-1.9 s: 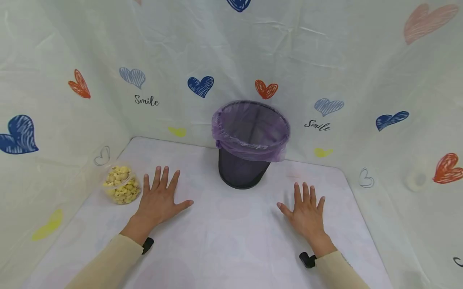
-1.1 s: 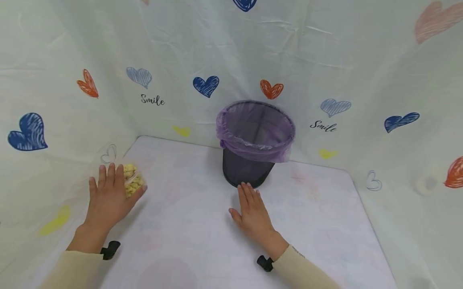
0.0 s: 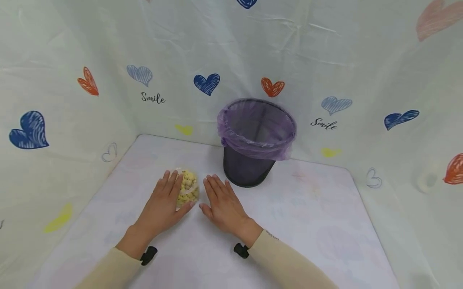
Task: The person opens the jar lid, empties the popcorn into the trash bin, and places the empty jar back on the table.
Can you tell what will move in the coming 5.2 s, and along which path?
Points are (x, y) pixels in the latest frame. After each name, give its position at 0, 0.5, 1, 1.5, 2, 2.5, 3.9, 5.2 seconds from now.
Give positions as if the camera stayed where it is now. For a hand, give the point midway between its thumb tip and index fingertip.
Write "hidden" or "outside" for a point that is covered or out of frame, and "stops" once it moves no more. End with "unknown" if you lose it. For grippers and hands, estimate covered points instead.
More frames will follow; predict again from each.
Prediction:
clear plastic jar: (187, 190) (212, 197) (233, 202) (236, 204) (244, 203) (249, 204) (237, 204) (233, 204)
clear plastic jar lid: (186, 178) (212, 185) (235, 188) (239, 192) (250, 192) (261, 200) (248, 202) (246, 202)
yellow popcorn: (187, 189) (212, 195) (234, 200) (236, 202) (246, 201) (252, 204) (236, 206) (233, 206)
left hand: (182, 191) (209, 198) (229, 208) (228, 204) (240, 203) (248, 204) (237, 203) (235, 205)
right hand: (200, 194) (214, 199) (236, 207) (244, 210) (255, 211) (261, 209) (244, 203) (240, 205)

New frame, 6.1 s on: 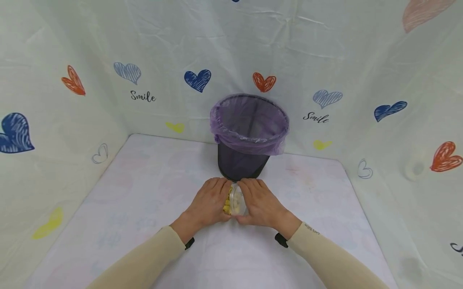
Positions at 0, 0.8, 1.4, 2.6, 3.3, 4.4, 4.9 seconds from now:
clear plastic jar: (228, 201) (227, 201) (227, 201) (226, 199) (224, 193) (218, 191) (215, 190)
clear plastic jar lid: (239, 199) (239, 200) (239, 199) (237, 198) (246, 188) (295, 190) (296, 190)
yellow popcorn: (227, 204) (227, 203) (226, 203) (226, 201) (224, 195) (219, 192) (216, 192)
left hand: (229, 201) (227, 200) (227, 200) (226, 198) (220, 194) (213, 193) (209, 192)
right hand: (235, 202) (235, 203) (233, 202) (233, 199) (243, 190) (295, 190) (297, 190)

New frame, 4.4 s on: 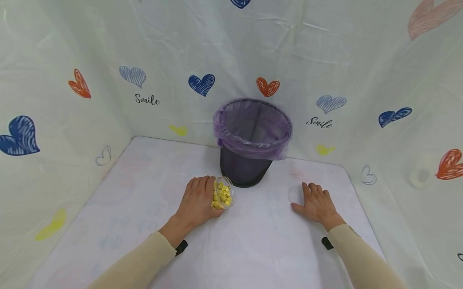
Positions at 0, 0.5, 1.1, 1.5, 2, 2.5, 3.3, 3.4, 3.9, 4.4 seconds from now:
clear plastic jar: (221, 194) (217, 194) (204, 178) (203, 170) (197, 159) (198, 123) (220, 112) (221, 112) stops
yellow popcorn: (221, 196) (218, 195) (205, 180) (203, 172) (198, 161) (199, 125) (223, 117) (223, 117) (231, 120) (233, 125)
left hand: (215, 197) (211, 196) (198, 181) (196, 172) (191, 162) (192, 123) (219, 109) (220, 109) (221, 105) (223, 106)
right hand: (298, 195) (299, 194) (301, 149) (280, 133) (273, 141) (272, 142) unknown

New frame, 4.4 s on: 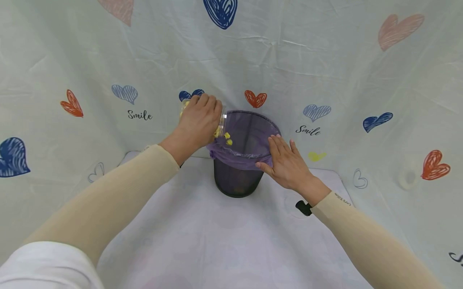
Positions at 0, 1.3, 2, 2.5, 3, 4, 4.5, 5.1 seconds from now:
yellow popcorn: (222, 135) (220, 131) (197, 103) (197, 104) (197, 106) (201, 108) (234, 140) (239, 181)
left hand: (211, 117) (217, 116) (218, 114) (220, 116) (221, 117) (225, 121) stops

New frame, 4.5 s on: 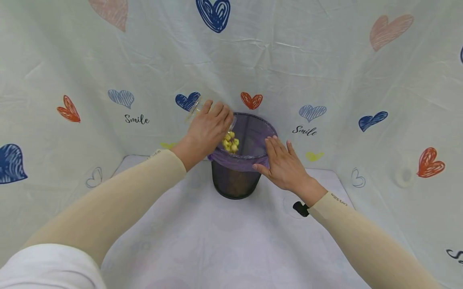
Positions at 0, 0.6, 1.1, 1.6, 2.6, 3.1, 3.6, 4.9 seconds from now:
yellow popcorn: (230, 142) (236, 183) stops

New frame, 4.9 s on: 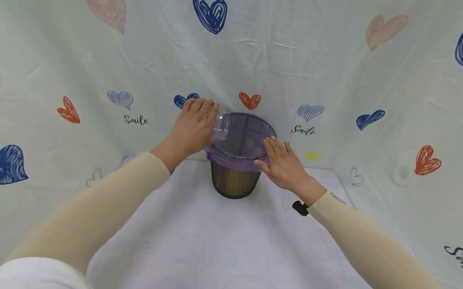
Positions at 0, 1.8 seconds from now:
clear plastic jar: (216, 124) (211, 200)
left hand: (212, 121) (205, 203)

